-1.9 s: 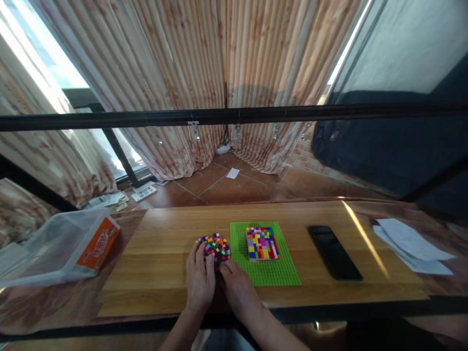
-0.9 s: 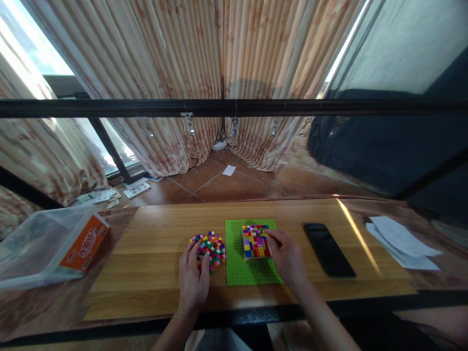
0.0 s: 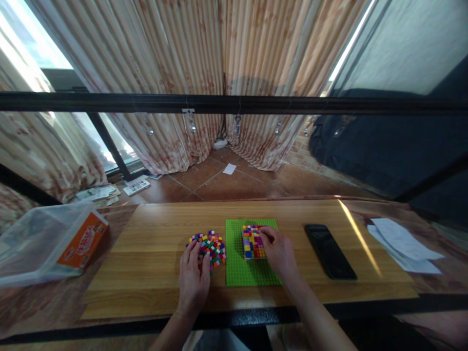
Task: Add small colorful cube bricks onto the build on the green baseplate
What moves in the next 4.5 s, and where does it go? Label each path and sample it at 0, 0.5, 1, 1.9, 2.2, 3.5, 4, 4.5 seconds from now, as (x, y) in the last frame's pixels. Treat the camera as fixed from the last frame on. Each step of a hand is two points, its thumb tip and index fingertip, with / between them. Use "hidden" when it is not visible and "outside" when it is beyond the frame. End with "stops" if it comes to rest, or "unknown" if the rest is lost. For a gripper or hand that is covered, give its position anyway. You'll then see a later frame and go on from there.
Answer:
small cube brick: hidden hidden hidden hidden hidden (254, 240) (267, 237) (261, 233)
right hand: (262, 232)/(257, 232) (261, 231)/(260, 230) (260, 231)/(258, 230) (226, 264)/(223, 265) (224, 260)/(222, 263) (258, 244)/(252, 241) (270, 237)/(266, 236) (263, 235)/(260, 233)

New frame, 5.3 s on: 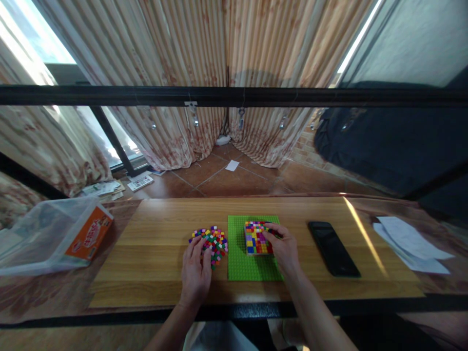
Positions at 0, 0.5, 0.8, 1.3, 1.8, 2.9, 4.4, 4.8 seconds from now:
right hand: (264, 231)/(264, 226) (263, 231)/(264, 225) (265, 235)/(263, 229) (222, 266)/(216, 268) (225, 257)/(218, 256) (270, 234)/(267, 232) (269, 229)/(267, 227) (270, 230)/(267, 226)

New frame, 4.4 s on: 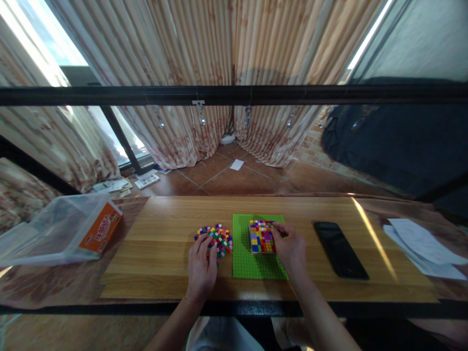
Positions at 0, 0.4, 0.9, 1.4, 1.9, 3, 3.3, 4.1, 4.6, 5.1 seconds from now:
right hand: (274, 228)/(271, 226) (274, 229)/(272, 225) (274, 228)/(272, 224) (250, 246)/(244, 244) (221, 265)/(215, 267) (275, 231)/(273, 230) (273, 230)/(272, 231) (276, 229)/(275, 226) (275, 227)/(274, 224) (249, 243)/(244, 242)

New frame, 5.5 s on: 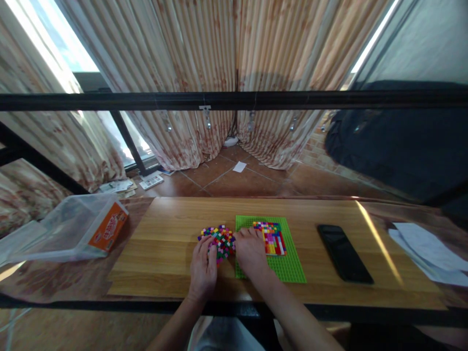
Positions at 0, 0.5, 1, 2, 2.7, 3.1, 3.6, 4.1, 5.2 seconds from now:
small cube brick: hidden hidden (232, 242) (281, 231) (281, 230) (280, 228) (279, 228) hidden hidden
right hand: (238, 240)/(234, 241) (235, 240)/(234, 243) (234, 242)/(233, 245) (281, 232)/(280, 233) (283, 231)/(281, 231) (280, 229)/(280, 227) (279, 229)/(279, 227) (271, 238)/(268, 236) (239, 248)/(231, 250)

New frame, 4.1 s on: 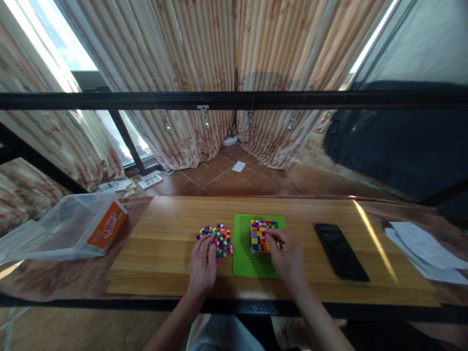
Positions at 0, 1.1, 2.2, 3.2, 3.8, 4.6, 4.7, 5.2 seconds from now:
small cube brick: hidden (233, 244) (279, 231) stops
right hand: (269, 236)/(265, 235) (237, 246)/(229, 248) (279, 230)/(279, 229) (279, 229)/(279, 228) (279, 230)/(281, 227) (279, 233)/(279, 230) stops

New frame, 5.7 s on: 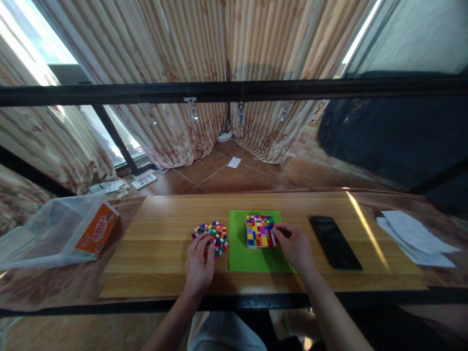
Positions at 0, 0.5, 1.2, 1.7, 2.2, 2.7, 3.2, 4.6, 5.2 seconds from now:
left hand: (212, 245)/(213, 239) (212, 245)/(213, 239) (212, 245)/(213, 239) (212, 246)/(213, 240) (213, 246)/(214, 240) (216, 249)/(214, 238) (217, 275)/(204, 239) (217, 245)/(210, 226) (214, 242)/(211, 227)

